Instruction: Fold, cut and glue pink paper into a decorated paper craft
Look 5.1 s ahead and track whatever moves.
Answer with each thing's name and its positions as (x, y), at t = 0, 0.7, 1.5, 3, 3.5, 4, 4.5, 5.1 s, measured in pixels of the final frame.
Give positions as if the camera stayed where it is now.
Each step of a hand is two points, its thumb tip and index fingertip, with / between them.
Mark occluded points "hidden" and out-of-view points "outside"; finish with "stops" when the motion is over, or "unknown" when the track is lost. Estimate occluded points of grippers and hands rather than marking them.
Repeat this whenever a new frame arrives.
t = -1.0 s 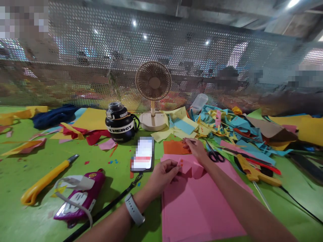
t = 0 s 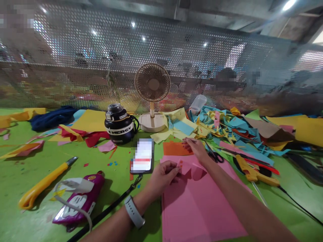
small folded pink paper with orange dots: (190, 169) (190, 169) (190, 168) (190, 168) (190, 167) (190, 168) (190, 168) (185, 164)
metal tweezers: (190, 141) (188, 137) (187, 138) (186, 138) (186, 138) (186, 138) (192, 131) (198, 160)
right hand: (185, 138)/(183, 141) (181, 136)/(182, 137) (179, 136)/(180, 139) (179, 136)/(181, 139) (178, 135)/(180, 139) (178, 137)/(180, 139) (185, 128)/(185, 129) (195, 161)/(194, 161)

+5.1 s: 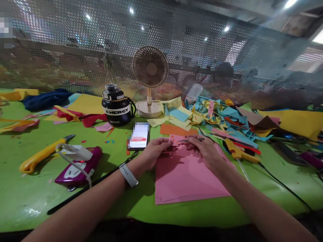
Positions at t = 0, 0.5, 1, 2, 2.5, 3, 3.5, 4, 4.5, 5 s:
metal tweezers: (191, 139) (187, 147) (193, 150) (193, 166) stops
yellow hot glue gun: (239, 153) (239, 153) (239, 153) (239, 151) (221, 148) (196, 151) stops
right hand: (187, 138)/(187, 139) (182, 145)/(181, 144) (193, 153)/(190, 152) (244, 157)/(239, 148) (214, 157)/(208, 157) (189, 155)/(190, 156) (188, 155)/(189, 157) unknown

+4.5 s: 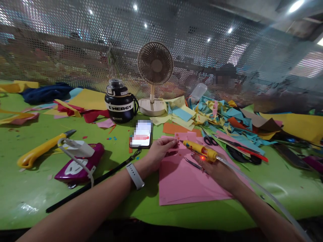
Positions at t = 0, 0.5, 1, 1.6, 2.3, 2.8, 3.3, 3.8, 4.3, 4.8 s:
yellow hot glue gun: (201, 151) (201, 151) (232, 153) (247, 163) (234, 151) (202, 155) (202, 155) (207, 148) (204, 147) (203, 149)
left hand: (179, 141)/(179, 141) (180, 141)/(179, 141) (179, 141)/(177, 141) (177, 141)/(176, 141) (173, 138)/(172, 138) (172, 137)/(172, 138) (172, 137)/(172, 138) (177, 140)/(176, 141) (179, 142)/(178, 143) (180, 142)/(180, 142)

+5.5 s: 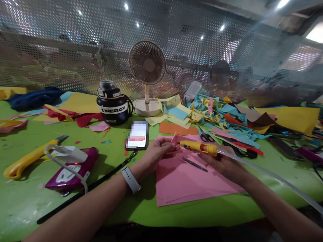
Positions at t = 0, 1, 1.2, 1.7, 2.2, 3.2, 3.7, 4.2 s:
small folded pink paper with orange dots: (177, 141) (182, 143) (181, 141) (184, 141) (176, 140) (171, 138) (167, 136) (171, 137)
yellow hot glue gun: (200, 147) (239, 154) (242, 156) (245, 158) stops
left hand: (178, 145)/(176, 143) (177, 144)/(173, 141) (177, 144)/(172, 141) (179, 145)/(175, 141) (177, 141)/(173, 138) (184, 148)/(182, 147) (180, 145)/(176, 148) (179, 142)/(177, 144)
right hand: (199, 154)/(196, 151) (245, 161)/(238, 149) (248, 162)/(240, 152) (215, 142)/(210, 138) (178, 134)/(182, 141) (174, 130)/(181, 141) (170, 128)/(175, 139) (197, 130)/(197, 134)

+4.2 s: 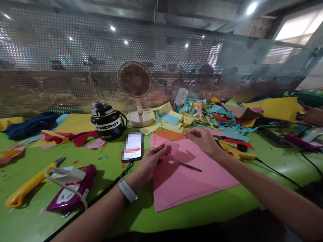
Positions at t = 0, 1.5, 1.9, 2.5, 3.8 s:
small folded pink paper with orange dots: (163, 143) (170, 147) (173, 142) (178, 139) (167, 142)
left hand: (170, 147)/(170, 149) (169, 146)/(168, 150) (174, 147)/(171, 150) (181, 145)/(176, 142) (177, 144)/(170, 145)
right hand: (185, 133)/(187, 137) (180, 148)/(183, 158) (183, 144)/(184, 153) (184, 143)/(186, 151) (222, 133)/(220, 135)

